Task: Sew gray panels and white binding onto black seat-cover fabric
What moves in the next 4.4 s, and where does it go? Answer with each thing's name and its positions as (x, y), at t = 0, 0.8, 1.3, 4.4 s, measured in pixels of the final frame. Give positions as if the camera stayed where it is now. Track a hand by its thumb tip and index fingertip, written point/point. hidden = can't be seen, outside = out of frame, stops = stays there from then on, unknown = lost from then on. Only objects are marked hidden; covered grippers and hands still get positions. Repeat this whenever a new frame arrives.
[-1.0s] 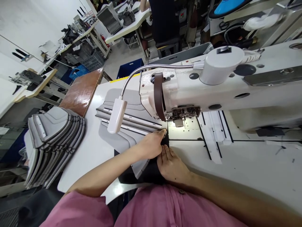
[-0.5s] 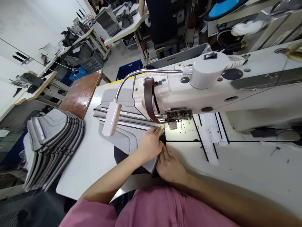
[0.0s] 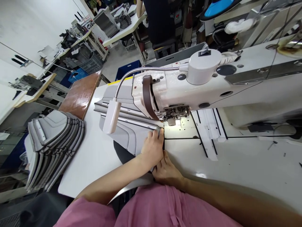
gray and black seat-cover panel: (131, 128) (130, 123) (126, 118) (112, 141)
left hand: (159, 144)/(162, 129) (157, 146)/(160, 131) (157, 140)/(163, 136) (143, 143)/(141, 140)
right hand: (155, 165)/(153, 160) (158, 162)/(157, 155) (158, 159)/(155, 150) (212, 155)/(216, 162)

